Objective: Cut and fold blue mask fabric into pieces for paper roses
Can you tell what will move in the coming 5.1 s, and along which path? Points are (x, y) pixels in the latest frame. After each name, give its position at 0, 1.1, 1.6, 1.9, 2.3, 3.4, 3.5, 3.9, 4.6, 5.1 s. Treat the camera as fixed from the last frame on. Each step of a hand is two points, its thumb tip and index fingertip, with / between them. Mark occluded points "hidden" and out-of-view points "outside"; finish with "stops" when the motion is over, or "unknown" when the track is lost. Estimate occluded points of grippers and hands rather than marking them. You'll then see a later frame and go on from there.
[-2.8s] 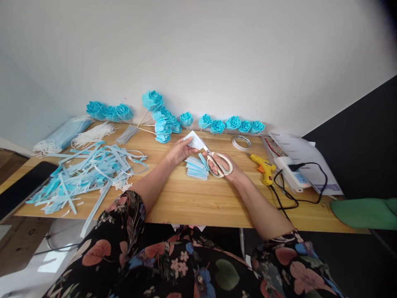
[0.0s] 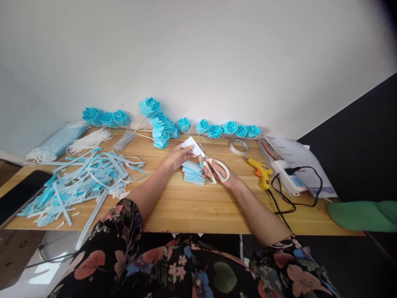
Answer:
white-handled scissors: (210, 163) (215, 163) (214, 162) (213, 163) (214, 164) (215, 164) (216, 164) (217, 163) (231, 166) (246, 172)
pale blue mask fabric piece: (192, 147) (194, 150) (194, 150) (193, 150) (194, 152) (198, 156) (198, 156) (197, 156) (188, 148) (191, 152)
left hand: (196, 146)/(195, 145) (198, 151)/(196, 152) (198, 150)/(197, 151) (197, 149)/(196, 149) (198, 150)/(197, 151) (202, 156)/(199, 158) (203, 156)/(200, 158) (202, 155)/(198, 158) (192, 147)/(190, 148) (196, 150)/(193, 151)
right hand: (211, 161)/(201, 162) (211, 162)/(201, 151) (210, 162)/(201, 152) (210, 162)/(203, 151) (211, 163)/(200, 152) (213, 163)/(202, 151) (214, 163)/(203, 151) (214, 164)/(203, 150) (229, 165)/(229, 162) (193, 157)/(198, 158)

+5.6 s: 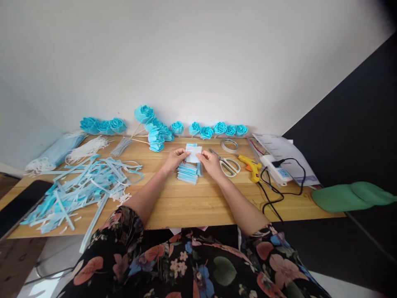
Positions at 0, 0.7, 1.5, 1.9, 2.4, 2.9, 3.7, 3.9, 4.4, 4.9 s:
pale blue mask fabric piece: (194, 154) (197, 158) (207, 150) (201, 154) (198, 156) (196, 155) (198, 157) stops
left hand: (192, 152)/(187, 157) (195, 155)/(189, 160) (186, 148)/(189, 149) (187, 152)/(191, 152) (189, 149)/(192, 145) (194, 150)/(191, 152) (195, 150)/(191, 162) (199, 155)/(198, 156) (197, 155)/(194, 159) (197, 154)/(193, 157)
right hand: (197, 153)/(199, 160) (200, 153)/(201, 156) (211, 145)/(211, 145) (208, 149)/(207, 150) (202, 151)/(201, 154) (202, 152)/(200, 153) (202, 153)/(200, 146) (202, 153)/(200, 144) (200, 153)/(198, 146) (202, 151)/(201, 153)

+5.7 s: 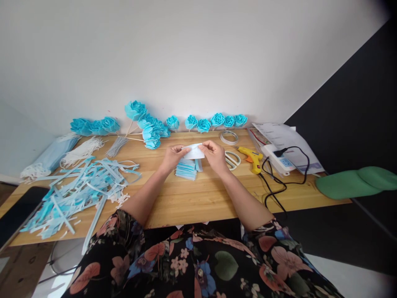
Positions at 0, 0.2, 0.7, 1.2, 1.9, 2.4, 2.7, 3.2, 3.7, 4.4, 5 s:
pale blue mask fabric piece: (194, 151) (195, 151) (195, 151) (191, 150) (208, 136) (209, 136) (209, 143) (187, 169) (189, 159) (188, 158) (188, 155)
pale blue mask fabric piece: (198, 166) (198, 166) (198, 166) (198, 166) (198, 166) (203, 161) (192, 148) (185, 151) (187, 157) stops
left hand: (194, 149)/(189, 153) (193, 149)/(190, 152) (194, 149)/(189, 152) (189, 145)/(188, 150) (192, 149)/(188, 157) (201, 153)/(198, 155) (187, 140)/(182, 143) (183, 144)/(178, 149) (183, 150)/(176, 157) (179, 147)/(182, 153) (186, 155)/(181, 144)
right hand: (199, 145)/(201, 149) (199, 145)/(200, 148) (200, 145)/(201, 147) (198, 146)/(198, 144) (215, 135)/(213, 138) (216, 134)/(214, 134) (216, 140)/(213, 139) (189, 165)/(191, 166) (194, 152)/(193, 153) (193, 152)/(193, 152) (193, 151)/(192, 142)

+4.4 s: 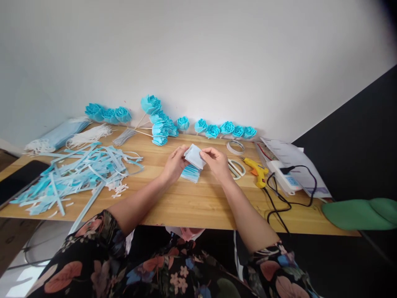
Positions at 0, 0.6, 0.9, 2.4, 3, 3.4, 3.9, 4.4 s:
pale blue mask fabric piece: (195, 158) (194, 156) (209, 147) (190, 171) (192, 152) (189, 156) stops
pale blue mask fabric piece: (194, 155) (193, 155) (207, 147) (188, 172) (192, 154) (190, 156) stops
stack of blue mask fabric pieces: (190, 173) (190, 173) (190, 173) (188, 175) (192, 154) (189, 157) stops
left hand: (188, 145)/(189, 151) (193, 154)/(189, 143) (186, 151)/(189, 142) (182, 181)/(186, 181) (189, 157)/(187, 145) (190, 163)/(185, 142) (186, 161)/(183, 144) (190, 164)/(180, 139)
right hand: (200, 153)/(199, 153) (200, 152)/(200, 143) (213, 144)/(212, 143) (192, 172)/(192, 167) (192, 161)/(195, 156) (192, 164)/(189, 152) (191, 164)/(190, 160) (190, 164)/(188, 153)

